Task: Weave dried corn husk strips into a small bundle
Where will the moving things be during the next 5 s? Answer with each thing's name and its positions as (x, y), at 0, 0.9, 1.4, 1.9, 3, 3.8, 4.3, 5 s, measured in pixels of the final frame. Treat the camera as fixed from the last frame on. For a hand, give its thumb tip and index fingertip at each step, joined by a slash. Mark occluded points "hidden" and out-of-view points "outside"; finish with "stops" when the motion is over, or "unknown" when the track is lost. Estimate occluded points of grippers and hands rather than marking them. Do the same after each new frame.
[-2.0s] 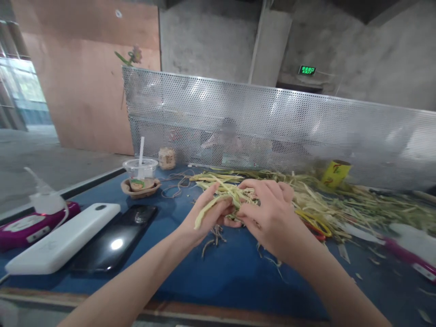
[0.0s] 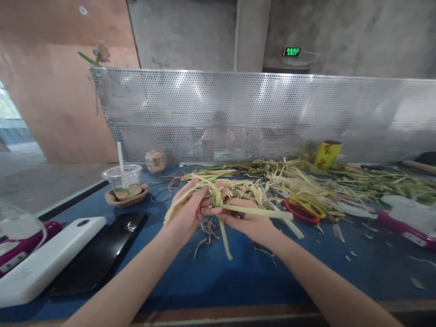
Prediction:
woven corn husk bundle: (217, 197) (229, 195) (234, 202) (234, 200) (226, 200) (231, 207) (232, 204) (228, 209)
left hand: (206, 187)/(199, 171) (228, 194)/(191, 170) (224, 192)/(189, 170) (234, 202)/(191, 170) (233, 209)/(201, 170) (234, 201)/(204, 179) (234, 206)/(212, 178) (235, 220)/(193, 166)
right hand: (219, 216)/(223, 221) (228, 202)/(234, 193) (232, 203)/(224, 203) (233, 201)/(223, 182) (242, 199)/(233, 198) (235, 200)/(240, 209) (250, 186)/(247, 191) (232, 218)/(231, 211)

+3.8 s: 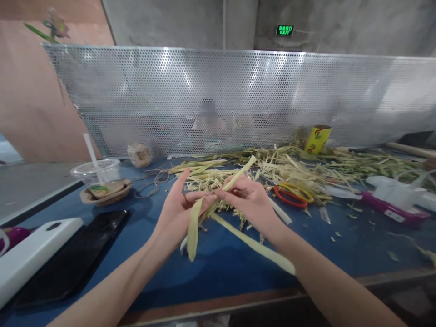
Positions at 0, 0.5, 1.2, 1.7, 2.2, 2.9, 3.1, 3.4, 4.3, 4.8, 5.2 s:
woven corn husk bundle: (214, 200) (215, 197) (211, 203) (216, 197) (216, 207) (218, 205) (219, 207) (220, 205) (206, 195) (210, 199) (214, 200)
left hand: (216, 194)/(187, 171) (216, 198)/(195, 169) (217, 214)/(169, 157) (223, 219)/(178, 164) (207, 207)/(184, 160) (216, 209)/(186, 165) (214, 208)/(185, 166) (222, 217)/(195, 166) (205, 192)/(184, 168) (212, 200)/(175, 169) (217, 201)/(178, 170)
right hand: (217, 192)/(224, 202) (234, 175)/(232, 182) (215, 211)/(214, 204) (218, 199)/(219, 196) (215, 214)/(216, 210) (212, 210)/(216, 219) (217, 205)/(218, 206) (217, 196)/(206, 198) (208, 210)/(219, 205) (219, 194)/(222, 190) (225, 187)/(227, 196)

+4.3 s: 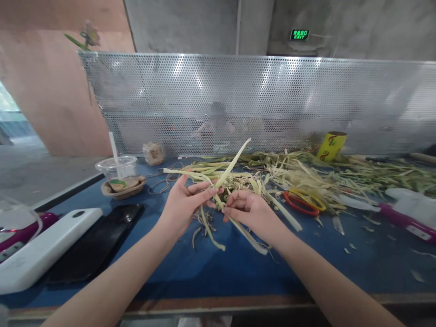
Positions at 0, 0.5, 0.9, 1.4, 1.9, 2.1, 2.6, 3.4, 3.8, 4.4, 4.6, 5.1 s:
woven corn husk bundle: (217, 194) (221, 198) (226, 200) (230, 208) (228, 210) (227, 208) (224, 208) (228, 205) (232, 204) (232, 202) (233, 202) (229, 206)
left hand: (217, 191)/(197, 168) (223, 199)/(189, 168) (229, 200)/(191, 169) (230, 211)/(198, 171) (230, 216)/(189, 160) (230, 216)/(184, 161) (231, 220)/(182, 166) (224, 206)/(182, 159) (226, 213)/(190, 166) (233, 207)/(190, 163) (232, 210)/(195, 166) (232, 218)/(197, 172)
right hand: (220, 209)/(230, 205) (231, 194)/(233, 190) (238, 188)/(238, 197) (239, 187)/(239, 189) (225, 213)/(228, 195) (224, 210)/(227, 208) (220, 212)/(224, 212) (227, 205)/(230, 207) (235, 191)/(232, 199) (237, 192)/(238, 194) (239, 192)/(240, 193) (235, 193)/(236, 194)

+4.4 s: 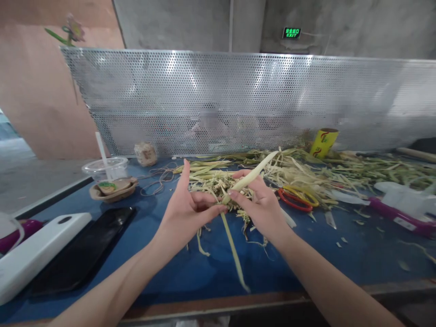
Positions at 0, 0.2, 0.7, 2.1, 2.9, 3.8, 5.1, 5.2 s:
woven corn husk bundle: (225, 202) (226, 202) (222, 206) (217, 201) (217, 195) (218, 191) (215, 204) (215, 203)
left hand: (226, 207)/(182, 163) (225, 210)/(187, 166) (225, 218)/(189, 172) (216, 203)/(170, 168) (212, 198)/(189, 179) (212, 190)/(176, 165) (215, 204)/(216, 186) (215, 204)/(216, 186)
right hand: (230, 192)/(231, 193) (232, 191)/(233, 192) (228, 192)/(229, 193) (224, 206)/(228, 203) (224, 218)/(206, 217) (229, 192)/(231, 186) (213, 185)/(227, 191) (214, 185)/(228, 190)

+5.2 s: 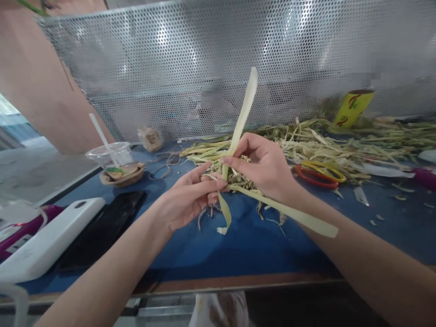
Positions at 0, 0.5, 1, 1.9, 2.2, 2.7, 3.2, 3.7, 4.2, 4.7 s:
woven corn husk bundle: (225, 180) (228, 178) (221, 168) (220, 167) (219, 163) (219, 164) (214, 170) (207, 174) (217, 164) (212, 160)
left hand: (224, 182)/(224, 163) (225, 181)/(219, 163) (217, 166)/(168, 135) (226, 177)/(168, 131) (217, 166)/(171, 134) (214, 166)/(179, 141) (206, 164)/(183, 150) (206, 163)/(190, 156) (207, 168)/(185, 146) (210, 170)/(174, 134)
right hand: (222, 157)/(239, 163) (220, 158)/(237, 162) (223, 154)/(225, 156) (218, 158)/(231, 161) (217, 163)/(230, 163) (219, 159)/(230, 152) unknown

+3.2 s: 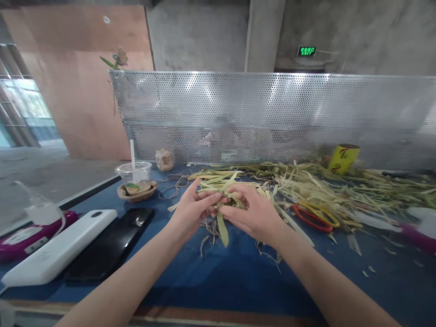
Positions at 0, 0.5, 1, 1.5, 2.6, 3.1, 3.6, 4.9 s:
woven corn husk bundle: (223, 200) (218, 202) (227, 196) (224, 192) (229, 192) (228, 191) (224, 195) (228, 195)
left hand: (219, 195)/(199, 178) (219, 194)/(203, 184) (220, 199)/(202, 176) (223, 201)/(196, 166) (228, 201)/(195, 166) (222, 195)/(191, 172) (220, 197)/(201, 179) (228, 203)/(201, 166)

